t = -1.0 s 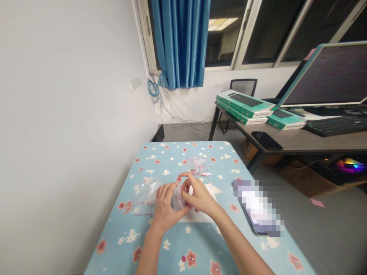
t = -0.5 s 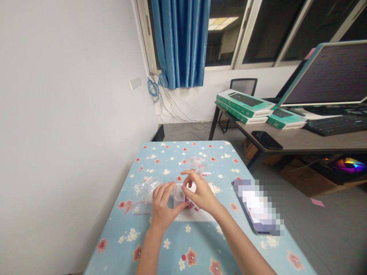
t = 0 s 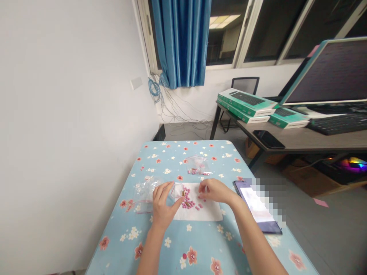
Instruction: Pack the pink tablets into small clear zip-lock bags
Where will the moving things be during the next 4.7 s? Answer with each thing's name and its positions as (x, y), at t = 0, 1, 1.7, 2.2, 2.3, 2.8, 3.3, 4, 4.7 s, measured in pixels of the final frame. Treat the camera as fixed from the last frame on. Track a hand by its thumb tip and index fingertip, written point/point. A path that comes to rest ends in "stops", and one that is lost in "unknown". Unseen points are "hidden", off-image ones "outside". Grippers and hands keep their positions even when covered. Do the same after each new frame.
small clear zip-lock bag: (174, 195) (177, 197) (173, 196) (173, 196) (173, 196) (178, 197) (177, 198) (186, 203) (180, 198)
pink tablet: hidden hidden (204, 200) (202, 198) (202, 198) (186, 191) hidden hidden hidden
left hand: (181, 195)/(174, 183) (187, 200)/(180, 184) (183, 198)/(175, 185) (183, 198)/(175, 185) (183, 198)/(176, 185) (187, 200)/(179, 186) (185, 199)/(180, 188) (200, 210)/(192, 193) (190, 201)/(182, 187)
right hand: (202, 195)/(201, 195) (184, 193)/(184, 194) (200, 188)/(198, 187) (204, 200)/(204, 199) (204, 200)/(204, 199) (186, 191)/(188, 192) (181, 196)/(182, 196) (206, 200)/(205, 197) (205, 204)/(207, 204)

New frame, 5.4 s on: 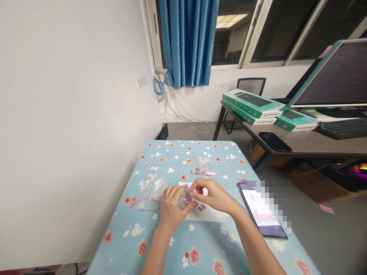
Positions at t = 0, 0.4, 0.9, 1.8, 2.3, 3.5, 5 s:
small clear zip-lock bag: (183, 199) (183, 199) (171, 191) (178, 195) stops
pink tablet: hidden hidden hidden hidden (197, 191) (197, 181) (187, 188)
left hand: (194, 201)/(187, 187) (192, 199)/(187, 187) (176, 190)/(174, 181) (186, 197)/(181, 184) stops
right hand: (191, 193)/(193, 195) (189, 195)/(189, 197) (201, 189)/(200, 189) (193, 199)/(195, 200) (198, 192)/(198, 195) (198, 182)/(196, 182) (187, 190)/(187, 191)

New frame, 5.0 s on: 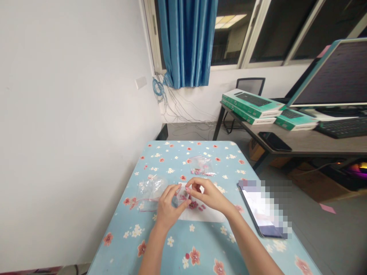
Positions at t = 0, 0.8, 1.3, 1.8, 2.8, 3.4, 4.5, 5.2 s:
small clear zip-lock bag: (181, 196) (173, 195) (173, 195) (174, 195) (174, 195) (177, 196) (180, 197) (181, 196)
left hand: (187, 199)/(182, 186) (180, 195)/(175, 184) (181, 195)/(176, 184) (181, 195)/(176, 184) (181, 195)/(176, 184) (185, 198)/(180, 186) (182, 199)/(183, 187) (174, 188)/(175, 189)
right hand: (187, 190)/(187, 191) (195, 196)/(193, 194) (193, 204)/(189, 203) (191, 202)/(191, 203) (192, 200)/(190, 202) (193, 191)/(193, 194) (187, 202)/(189, 203) (190, 189)/(186, 185)

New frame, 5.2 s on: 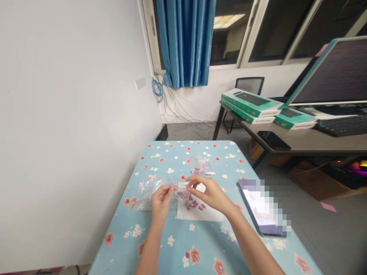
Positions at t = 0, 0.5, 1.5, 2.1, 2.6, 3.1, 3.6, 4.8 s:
small clear zip-lock bag: (181, 196) (180, 198) (181, 201) (179, 199) (179, 198) (180, 199) (176, 199) (191, 165)
left hand: (174, 187)/(175, 189) (173, 187)/(174, 190) (180, 193)/(177, 195) (178, 191)/(170, 186) (172, 189)/(168, 183) (175, 192)/(169, 184) (176, 194)/(165, 188) (187, 168)/(188, 164)
right hand: (189, 188)/(185, 184) (188, 188)/(189, 194) (184, 193)/(185, 200) (185, 193)/(187, 200) (186, 192)/(190, 200) (186, 194)/(189, 200) (180, 199)/(183, 202) (194, 164)/(193, 156)

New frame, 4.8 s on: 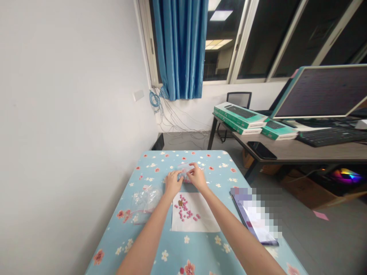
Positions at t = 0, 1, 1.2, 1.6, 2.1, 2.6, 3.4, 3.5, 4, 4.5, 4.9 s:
small clear zip-lock bag: (148, 200) (154, 201) (157, 201) (174, 203) (176, 209) (177, 209) (170, 209) (170, 209) (174, 204) (163, 204) (169, 207)
left hand: (182, 177)/(183, 173) (150, 210)/(154, 200) (153, 210)/(157, 200) (175, 208)/(177, 200) (181, 222)/(178, 192) (182, 219)/(177, 196) (179, 212)/(174, 195) (179, 213)/(174, 195) (176, 211)/(168, 191) (172, 205)/(163, 191) (178, 209)/(173, 193)
right hand: (188, 173)/(188, 166) (165, 205)/(163, 201) (166, 201)/(164, 200) (182, 196)/(180, 189) (185, 202)/(178, 189) (183, 201)/(176, 189) (196, 208)/(193, 208) (200, 215)/(196, 212) (183, 206)/(178, 191) (196, 208)/(194, 206) (197, 218)/(199, 216)

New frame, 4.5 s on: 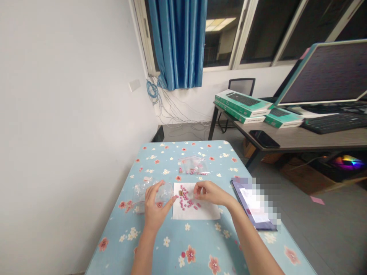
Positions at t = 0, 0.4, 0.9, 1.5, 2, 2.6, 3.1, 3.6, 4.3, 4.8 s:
small clear zip-lock bag: (164, 195) (170, 198) (171, 197) (176, 198) (170, 197) (172, 197) (175, 198) (176, 198) (170, 196) (171, 195)
pink tablet: hidden hidden hidden hidden (198, 207) (197, 206) (182, 192) (182, 189) hidden hidden
left hand: (172, 195)/(163, 182) (178, 199)/(173, 184) (179, 200)/(175, 185) (183, 201)/(177, 186) (179, 199)/(173, 184) (180, 200)/(174, 185) (183, 200)/(176, 185) (183, 200)/(177, 185) (178, 196)/(171, 183) (178, 196)/(171, 183)
right hand: (197, 197)/(195, 196) (198, 207)/(199, 205) (199, 202)/(198, 203) (181, 193)/(180, 194) (202, 205)/(198, 201) (201, 207)/(199, 206) (183, 193)/(183, 194) (183, 191)/(182, 192) (189, 193)/(187, 192) (189, 191)/(189, 192)

